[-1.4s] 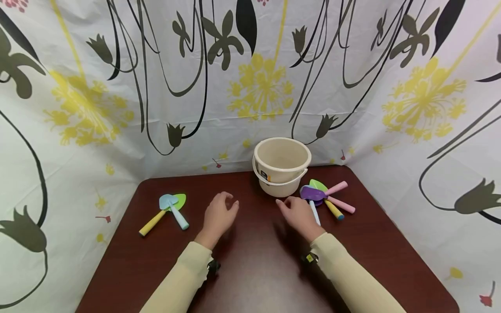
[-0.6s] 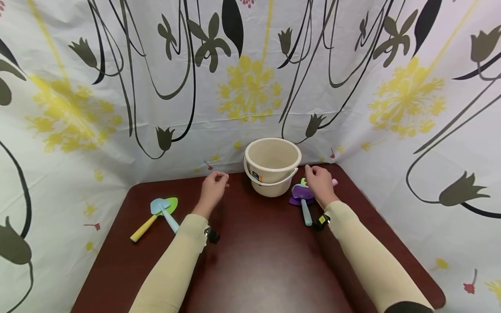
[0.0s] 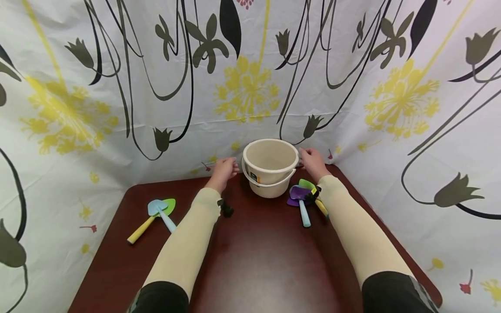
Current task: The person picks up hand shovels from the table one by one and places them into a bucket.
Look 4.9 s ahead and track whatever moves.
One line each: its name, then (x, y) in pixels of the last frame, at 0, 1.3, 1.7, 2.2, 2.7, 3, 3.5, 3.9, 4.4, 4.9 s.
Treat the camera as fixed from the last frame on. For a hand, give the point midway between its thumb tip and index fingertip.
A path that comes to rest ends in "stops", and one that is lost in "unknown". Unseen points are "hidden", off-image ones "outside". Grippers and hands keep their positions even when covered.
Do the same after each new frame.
cream plastic bucket: (269, 167) (266, 170) (258, 176) (247, 187) (240, 194) stops
left hand: (240, 160) (246, 159) (236, 164) (222, 173) (214, 180) stops
right hand: (305, 151) (294, 154) (289, 163) (280, 174) (274, 179) (273, 181) (273, 183) (273, 185) (282, 185) (327, 185)

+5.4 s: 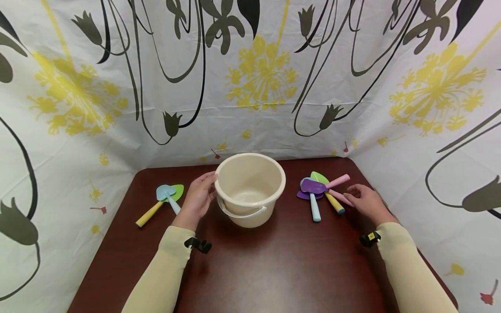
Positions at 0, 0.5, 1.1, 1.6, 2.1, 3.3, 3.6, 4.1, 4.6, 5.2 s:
square purple shovel with pink handle: (327, 190) (327, 190) (327, 189) (326, 188) (323, 187) (320, 173) (319, 168) (313, 160) (300, 153) (279, 161)
right hand: (350, 192) (349, 196) (347, 198) (347, 197) (346, 192) (343, 176) (344, 172) (340, 163) (333, 157) (315, 161)

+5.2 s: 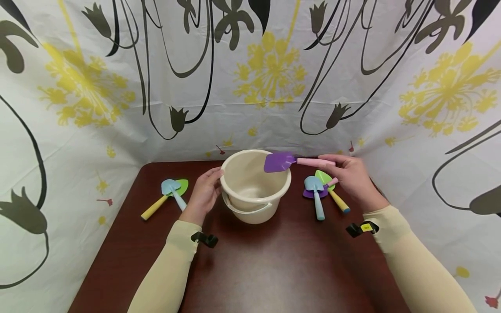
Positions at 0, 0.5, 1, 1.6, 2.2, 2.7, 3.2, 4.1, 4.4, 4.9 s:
square purple shovel with pink handle: (297, 161) (279, 167) (263, 176) (256, 180) (251, 187) (248, 190) (246, 192) (248, 191) (250, 191) (253, 193)
right hand: (322, 160) (305, 165) (289, 170) (279, 173) (267, 177) (264, 179) (260, 182) (262, 187) (265, 188) (267, 190)

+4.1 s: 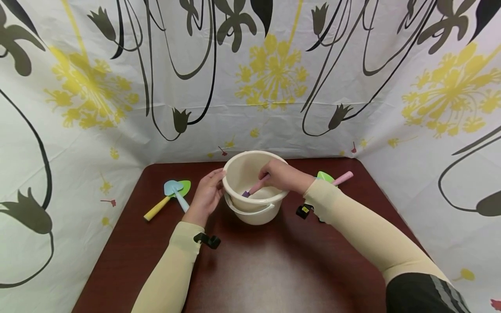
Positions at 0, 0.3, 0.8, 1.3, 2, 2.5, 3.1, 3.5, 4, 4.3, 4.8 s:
light blue shovel: (320, 201) (320, 201) (320, 201) (320, 201) (320, 201) (320, 201) (320, 201) (320, 201) (316, 190) stops
right hand: (264, 188) (267, 189) (269, 191) (270, 192) (269, 180) (300, 169) (324, 195) (326, 203) (324, 209) stops

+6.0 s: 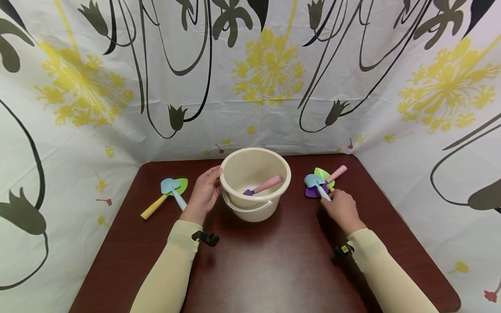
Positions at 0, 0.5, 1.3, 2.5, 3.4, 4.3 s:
light blue shovel: (319, 187) (318, 186) (314, 182) (316, 180) (319, 164) (314, 152)
right hand: (330, 201) (332, 197) (333, 187) (334, 178) (341, 163) (337, 153)

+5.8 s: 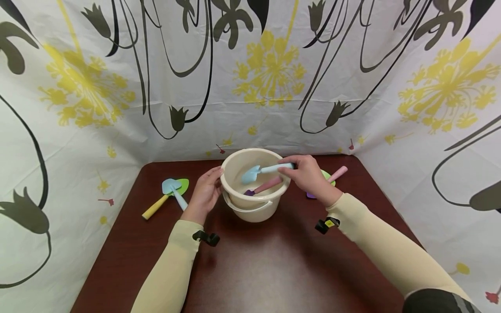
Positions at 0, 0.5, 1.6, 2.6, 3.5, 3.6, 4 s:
light blue shovel: (264, 170) (257, 174) (251, 181) (253, 186) stops
right hand: (283, 166) (273, 170) (263, 176) (266, 184) (265, 183) (265, 182) (271, 170)

